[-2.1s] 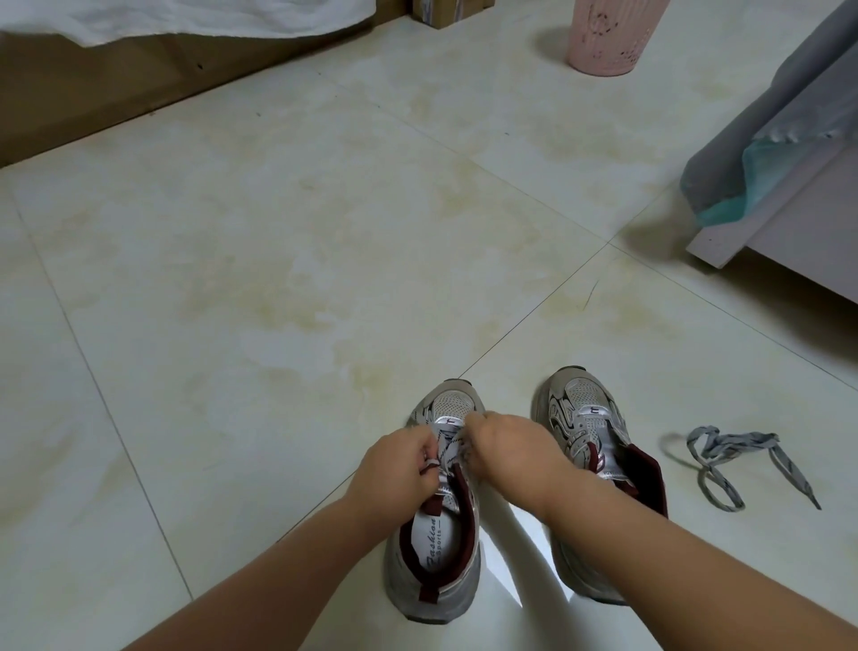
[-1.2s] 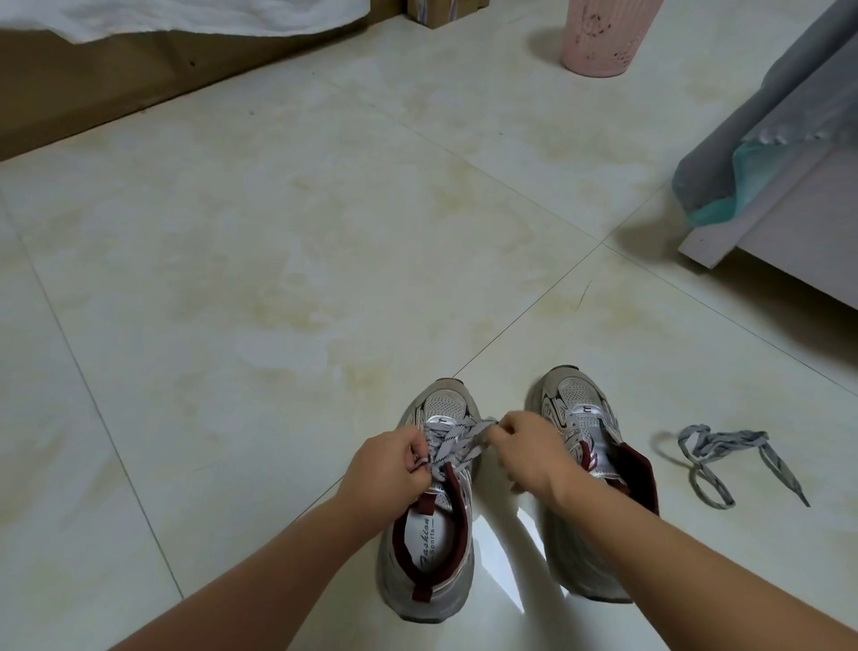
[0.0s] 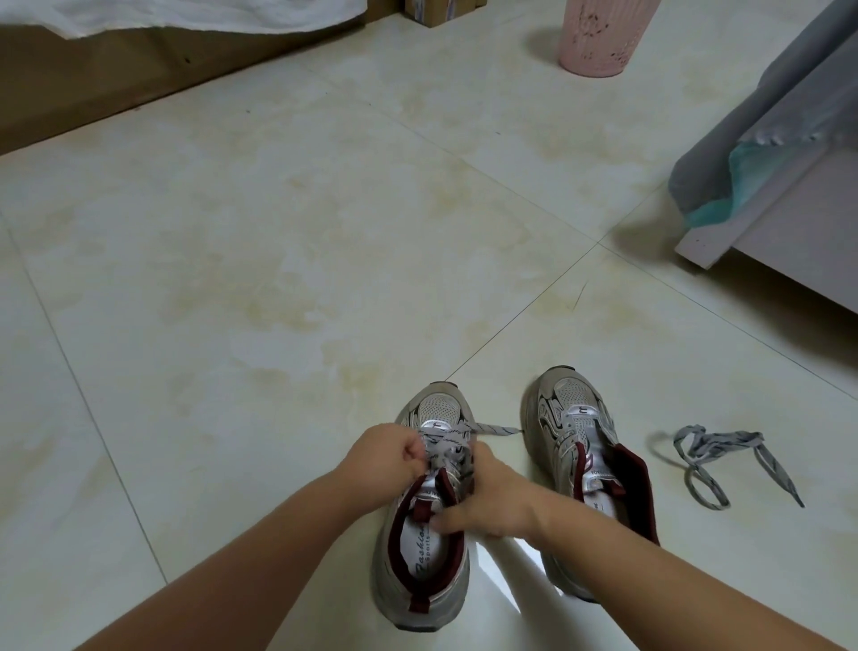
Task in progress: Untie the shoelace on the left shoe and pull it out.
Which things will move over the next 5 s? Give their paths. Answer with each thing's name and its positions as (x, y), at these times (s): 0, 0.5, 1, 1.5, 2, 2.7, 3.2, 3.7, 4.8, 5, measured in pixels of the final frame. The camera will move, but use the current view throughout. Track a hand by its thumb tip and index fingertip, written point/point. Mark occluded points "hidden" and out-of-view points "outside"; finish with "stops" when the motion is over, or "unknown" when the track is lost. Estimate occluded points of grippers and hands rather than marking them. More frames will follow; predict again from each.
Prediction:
grey sneaker with maroon lining: (426, 507) (426, 502) (417, 494) (417, 494) (422, 486) (424, 486) (429, 490) stops
grey flat shoelace: (452, 440) (449, 438) (451, 439) (443, 443) (434, 448) (431, 449) (446, 425) (452, 431) (438, 448) (436, 450)
left hand: (415, 461)/(420, 467) (418, 464)/(417, 458) (421, 442)/(419, 446) (429, 463)/(410, 442) (419, 451)/(414, 438) (419, 449)/(409, 446) (420, 453)/(407, 454) (423, 454)/(406, 461) (432, 457)/(433, 451) (429, 465)/(423, 465)
right hand: (427, 526)/(451, 455) (440, 504)/(450, 467) (442, 502)/(452, 480) (432, 510)/(453, 483) (427, 430)/(412, 428) (427, 437)/(414, 437) (476, 407)/(445, 382) (479, 397)/(466, 408) (438, 437)/(434, 422) (444, 435)/(436, 434)

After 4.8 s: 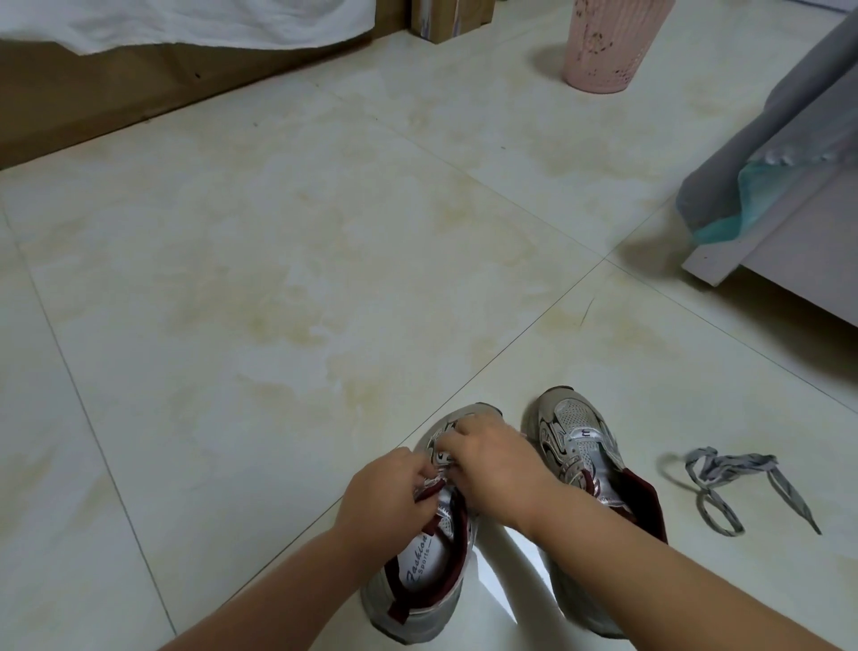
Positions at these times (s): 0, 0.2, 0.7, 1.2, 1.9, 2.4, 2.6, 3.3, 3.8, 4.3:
grey flat shoelace: (444, 470) (442, 472) (448, 480) (448, 481) (450, 467) (445, 475) (465, 466) (465, 469) (478, 493) (463, 488)
left hand: (438, 480)/(440, 474) (435, 487)/(429, 488) (427, 489)/(419, 495) (435, 485)/(422, 492) (432, 481)/(423, 488) (436, 483)/(423, 489) (437, 483)/(424, 493) (431, 490)/(424, 496) (452, 460)/(464, 456) (450, 483)/(446, 501)
right hand: (445, 459)/(440, 443) (451, 457)/(442, 455) (453, 454)/(453, 458) (445, 461)/(436, 459) (480, 445)/(456, 449) (454, 457)/(443, 461) (486, 421)/(473, 426) (477, 430)/(468, 446) (541, 460)/(501, 421) (471, 487)/(473, 495)

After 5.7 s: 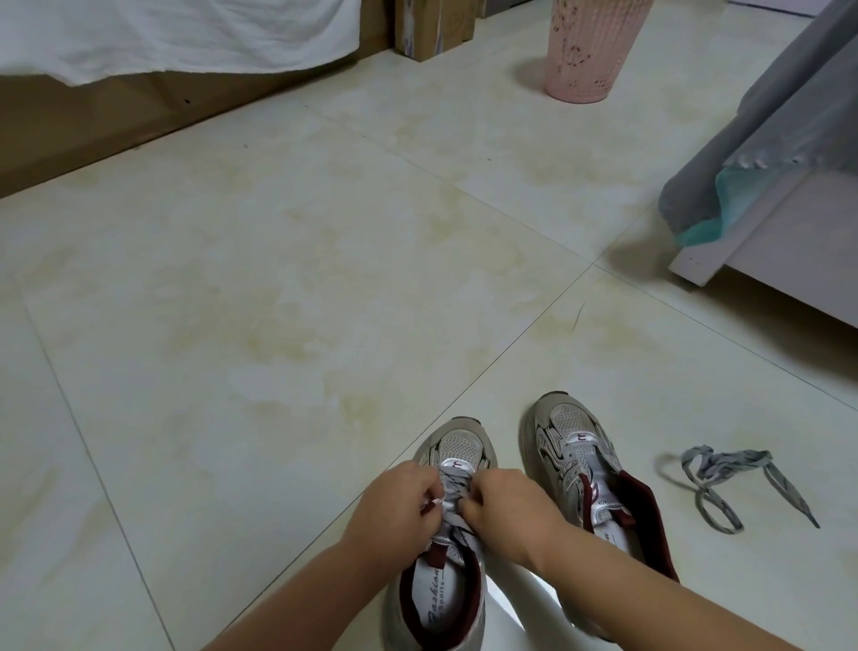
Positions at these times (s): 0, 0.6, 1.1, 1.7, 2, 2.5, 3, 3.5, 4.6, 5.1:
grey sneaker with maroon lining: (444, 537) (445, 540) (447, 541) (447, 541) (449, 540) (450, 537) (451, 537) (443, 537) (432, 539) (427, 546)
grey flat shoelace: (454, 493) (458, 495) (464, 498) (472, 492) (463, 495) (466, 489) (460, 489) (464, 484) (442, 487) (443, 499)
left hand: (439, 491)/(445, 486) (439, 487)/(442, 481) (438, 485)/(440, 479) (444, 487)/(444, 484) (444, 486)/(446, 481) (439, 484)/(444, 479) (439, 485)/(442, 481) (428, 488)/(432, 479) (429, 492)/(426, 488) (413, 503)/(422, 487)
right hand: (464, 487)/(474, 510) (463, 482)/(477, 498) (472, 485)/(483, 495) (509, 461)/(502, 469) (468, 493)/(481, 507) (480, 488)/(493, 503) (468, 490)/(484, 502) (511, 458)/(518, 446) (451, 477)/(461, 489) (462, 462)/(471, 476)

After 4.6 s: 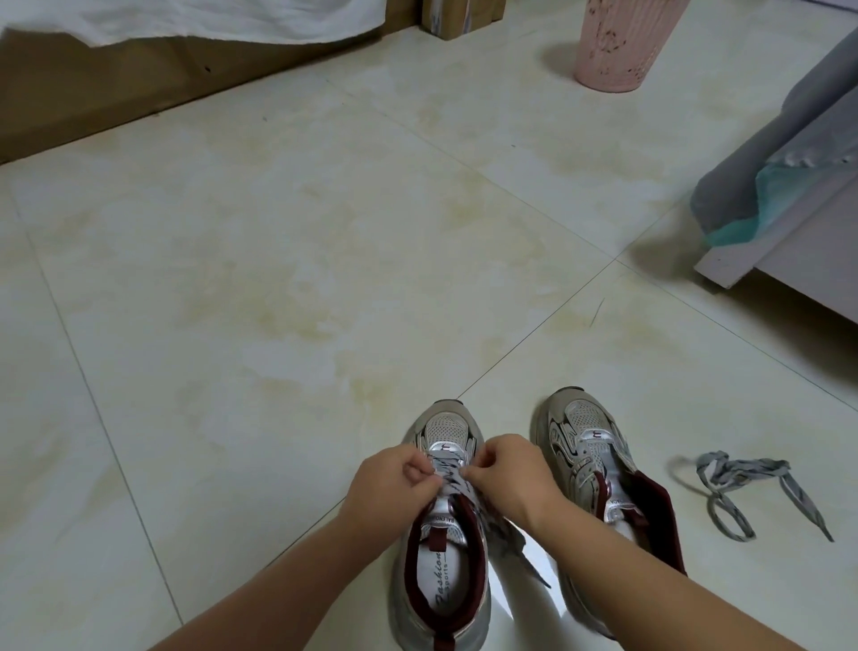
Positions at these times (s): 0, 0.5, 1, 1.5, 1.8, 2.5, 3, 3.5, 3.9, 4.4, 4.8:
grey sneaker with maroon lining: (441, 526) (436, 533) (434, 538) (432, 542) (432, 543) (440, 545) (446, 542) (451, 535) (431, 541) stops
grey flat shoelace: (453, 475) (453, 488) (442, 491) (449, 493) (456, 487) (467, 486) (462, 476) (469, 465) (453, 481) (467, 475) (451, 474)
left hand: (439, 479)/(437, 476) (423, 489)/(432, 474) (425, 490)/(433, 478) (424, 495)/(428, 484) (420, 490)/(433, 480) (427, 489)/(439, 478) (428, 491)/(433, 482) (426, 485)/(437, 476) (416, 482)/(425, 465) (417, 486)/(417, 484) (422, 484)/(424, 493)
right hand: (462, 466)/(472, 479) (474, 452)/(483, 467) (446, 479)/(460, 490) (463, 498)/(463, 506) (465, 467)/(468, 475) (491, 455)/(502, 463) (477, 467)/(488, 492) (511, 456)/(505, 461) (459, 459)/(477, 479) (522, 441)/(517, 457) (426, 533)/(455, 520)

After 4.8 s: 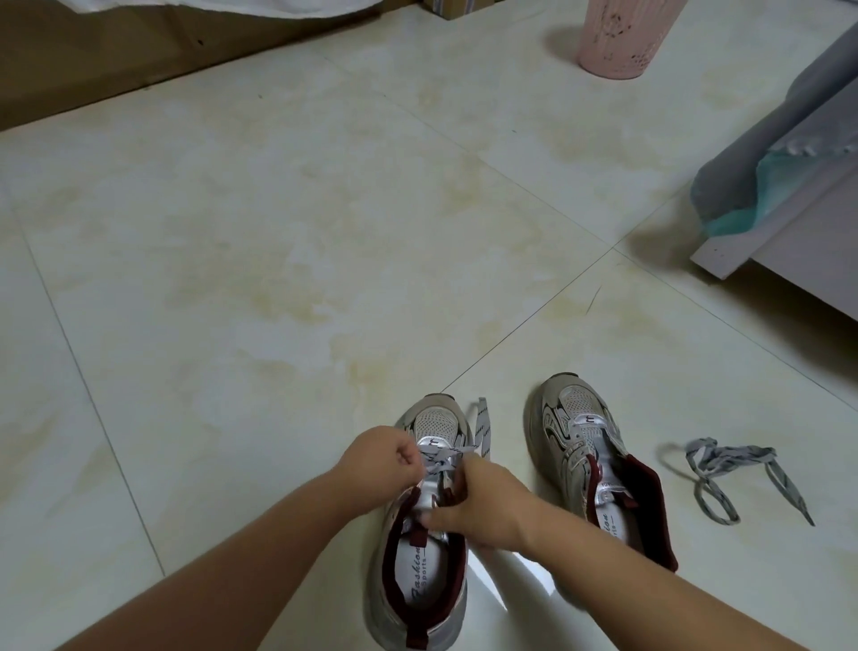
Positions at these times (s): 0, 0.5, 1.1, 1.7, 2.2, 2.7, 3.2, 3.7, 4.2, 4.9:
grey sneaker with maroon lining: (422, 522) (425, 514) (424, 505) (429, 508) (428, 508) (429, 509) (427, 508) (427, 508) (428, 514) (429, 517)
grey flat shoelace: (445, 456) (447, 444) (428, 438) (419, 444) (422, 438) (410, 435) (397, 441) (431, 443) (437, 440) (448, 436)
left hand: (416, 465)/(418, 474) (435, 451)/(421, 431) (398, 423)/(395, 438) (371, 422)/(388, 424) (406, 440)/(403, 450) (386, 429)/(396, 431) (325, 456)/(327, 467) (420, 463)/(423, 432) (414, 469)/(426, 440) (413, 471)/(429, 442)
right hand: (420, 513)/(449, 500) (450, 488)/(465, 477) (455, 480)/(466, 472) (462, 484)/(472, 475) (460, 483)/(471, 475) (460, 485)/(472, 476) (445, 445)/(463, 472) (449, 439)/(453, 451) (439, 440)/(459, 454) (480, 413)/(474, 409)

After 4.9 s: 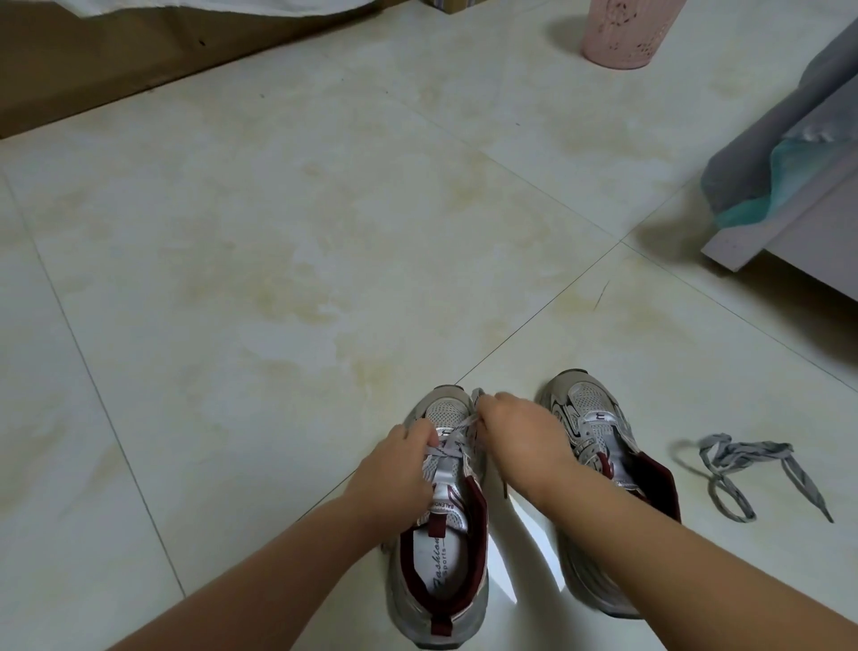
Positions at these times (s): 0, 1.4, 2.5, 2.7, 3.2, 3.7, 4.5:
grey flat shoelace: (456, 435) (476, 426) (486, 401) (466, 423) (471, 420) (463, 426) (455, 423)
left hand: (421, 471)/(437, 440) (419, 473)/(426, 446) (428, 458)/(427, 448) (428, 442)/(429, 455) (430, 435)/(423, 444) (429, 458)/(429, 451) (412, 423)/(416, 413)
right hand: (488, 411)/(482, 407) (506, 392)/(515, 413) (537, 396)/(531, 410) (451, 458)/(477, 482) (461, 483)/(472, 467) (468, 492)/(478, 478) (473, 492)/(478, 480)

